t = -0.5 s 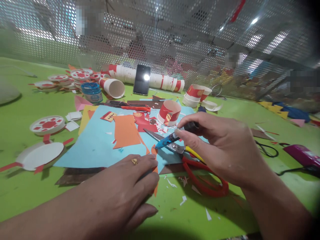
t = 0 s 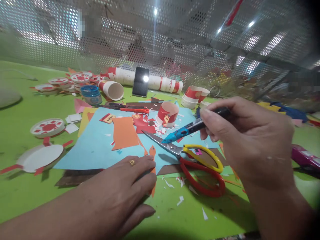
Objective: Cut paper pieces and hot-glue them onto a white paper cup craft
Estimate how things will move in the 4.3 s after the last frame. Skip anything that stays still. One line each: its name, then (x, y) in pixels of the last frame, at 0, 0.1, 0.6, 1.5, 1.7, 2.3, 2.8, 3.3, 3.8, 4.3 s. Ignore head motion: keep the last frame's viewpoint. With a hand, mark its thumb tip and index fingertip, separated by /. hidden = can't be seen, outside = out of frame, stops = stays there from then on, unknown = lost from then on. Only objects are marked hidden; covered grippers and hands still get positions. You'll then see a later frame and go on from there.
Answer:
blue and black pen-shaped glue applicator: (193, 127) (191, 127) (193, 118) (89, 79) (90, 80) (93, 82) stops
narrow pointed orange paper cutout: (154, 171) (154, 171) (154, 171) (154, 171) (154, 171) (154, 171) (154, 171) (154, 171) (154, 175) (143, 185)
left hand: (155, 203)/(153, 187) (155, 203)/(155, 187) (151, 205)/(156, 187) (147, 216)/(145, 193) (145, 216)/(144, 194) (149, 207)/(152, 189) (156, 203)/(156, 196) (151, 200)/(154, 195) (150, 200)/(151, 196) (147, 160)/(142, 171)
right hand: (200, 113)/(201, 119) (197, 114)/(198, 121) (203, 106)/(204, 115) (84, 61)/(88, 68) unknown

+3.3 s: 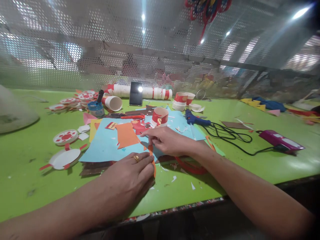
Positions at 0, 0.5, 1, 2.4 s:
narrow pointed orange paper cutout: (154, 163) (153, 164) (145, 171) (147, 169)
left hand: (151, 178)/(154, 177) (150, 177)/(152, 177) (145, 147)/(143, 157) (150, 152)/(148, 167)
right hand: (156, 140)/(140, 136) (154, 141)/(140, 135) (153, 143)/(141, 134) (146, 148)/(150, 153)

